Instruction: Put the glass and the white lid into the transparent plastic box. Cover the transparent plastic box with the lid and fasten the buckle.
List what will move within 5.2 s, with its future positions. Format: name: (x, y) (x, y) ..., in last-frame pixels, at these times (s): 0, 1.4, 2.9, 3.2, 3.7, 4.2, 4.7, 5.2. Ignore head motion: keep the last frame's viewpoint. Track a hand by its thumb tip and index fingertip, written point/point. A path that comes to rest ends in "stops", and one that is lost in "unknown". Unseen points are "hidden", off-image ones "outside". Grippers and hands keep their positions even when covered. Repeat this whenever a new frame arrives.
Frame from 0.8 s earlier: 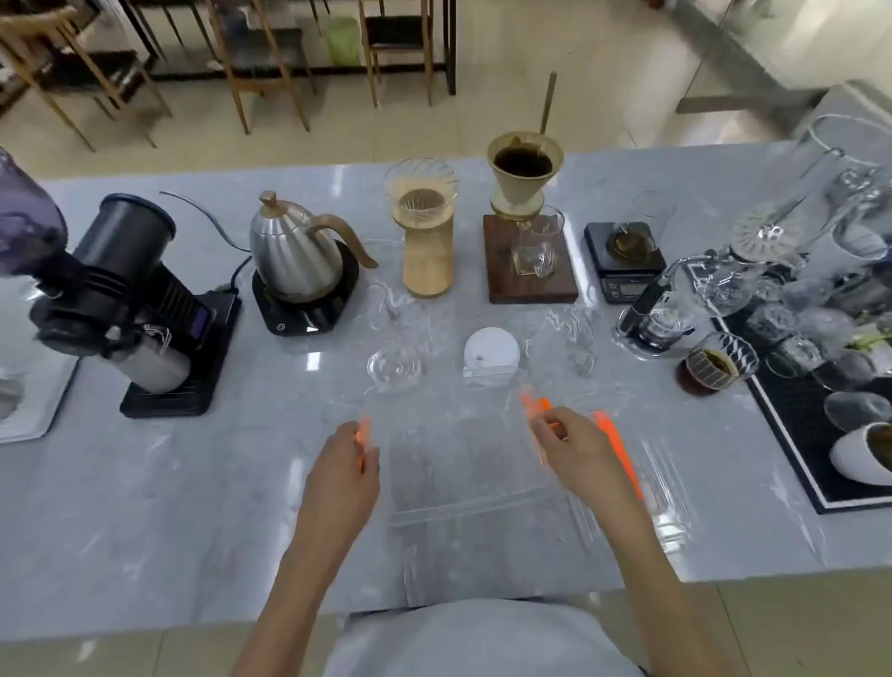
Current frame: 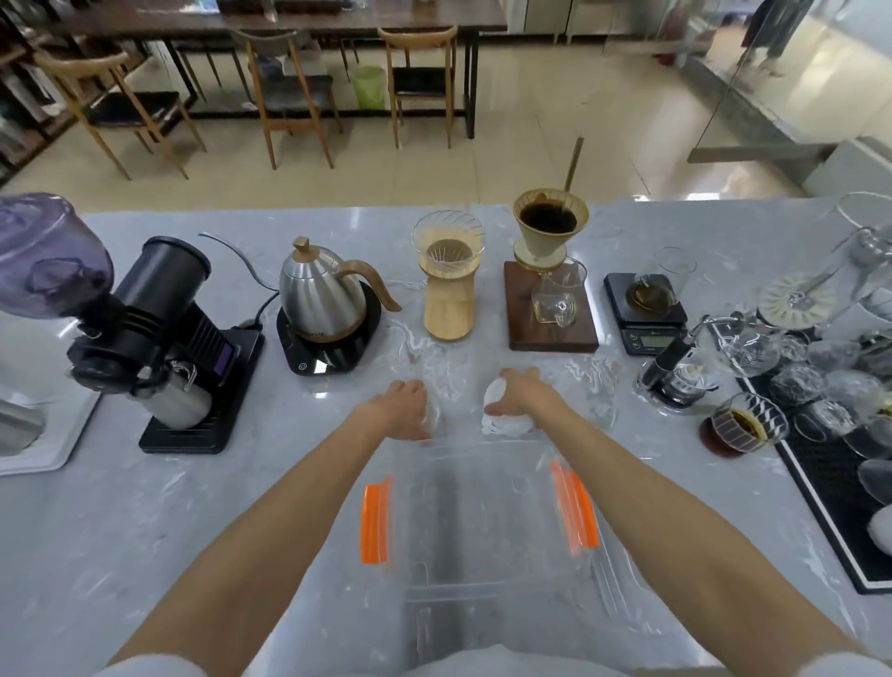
small clear glass: (418, 412) (454, 519) (455, 527) stops
white round cup lid: (505, 405) (513, 514) (521, 523) stops
transparent box lid with orange handle: (606, 530) (606, 530) (606, 530) (606, 530) (799, 654) (527, 540) (494, 542) (500, 537)
left hand: (424, 423)/(412, 406) (460, 540)/(447, 489) (403, 498)/(414, 448) (400, 502)/(402, 442) (410, 477)/(403, 437) (415, 465)/(409, 435) (408, 473)/(397, 441) (413, 481)/(365, 434)
right hand: (487, 410)/(508, 370) (509, 554)/(487, 481) (564, 478)/(553, 445) (673, 529)/(709, 508) (833, 674)/outside (603, 463)/(601, 443) (577, 458)/(584, 439) (572, 471)/(583, 454)

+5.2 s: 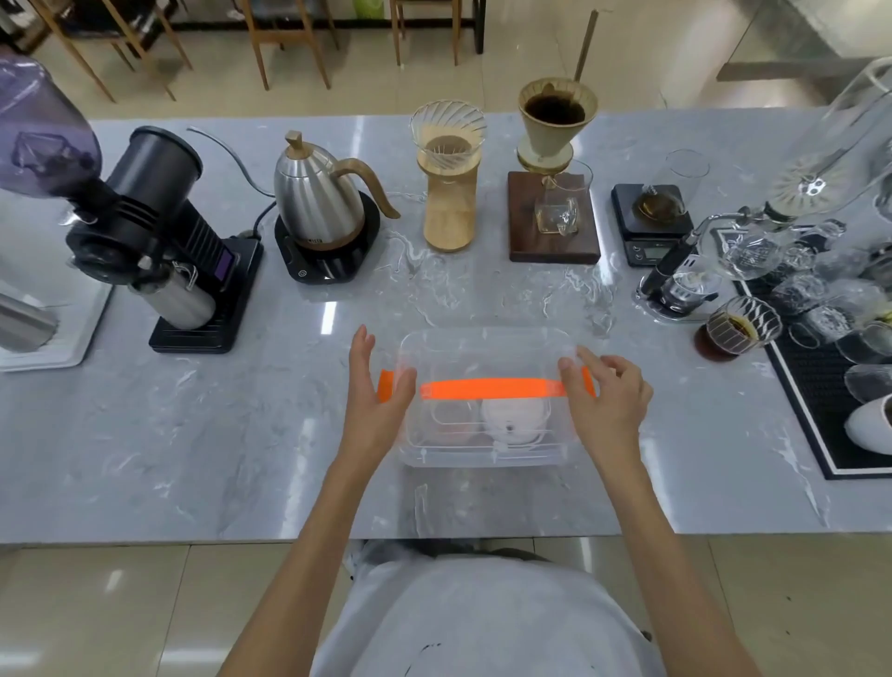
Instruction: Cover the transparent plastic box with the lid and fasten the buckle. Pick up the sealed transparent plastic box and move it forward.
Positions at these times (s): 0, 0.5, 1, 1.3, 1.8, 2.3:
small clear glass: (452, 416) (452, 416) (452, 416) (452, 416) (447, 417) (442, 384)
white round cup lid: (514, 415) (514, 415) (514, 415) (514, 415) (509, 419) (503, 386)
transparent plastic box with orange buckles: (488, 408) (488, 408) (488, 408) (488, 408) (483, 411) (478, 376)
transparent box lid with orange handle: (489, 389) (491, 390) (492, 390) (490, 390) (483, 389) (475, 350)
left hand: (411, 368)/(365, 326) (405, 371)/(392, 352) (408, 371)/(392, 344) (407, 371)/(390, 343) (436, 440)/(388, 372) (448, 418)/(412, 349)
right hand: (565, 363)/(577, 350) (567, 359)/(587, 355) (577, 365)/(588, 335) (575, 365)/(584, 339) (551, 418)/(574, 374) (506, 416)/(563, 336)

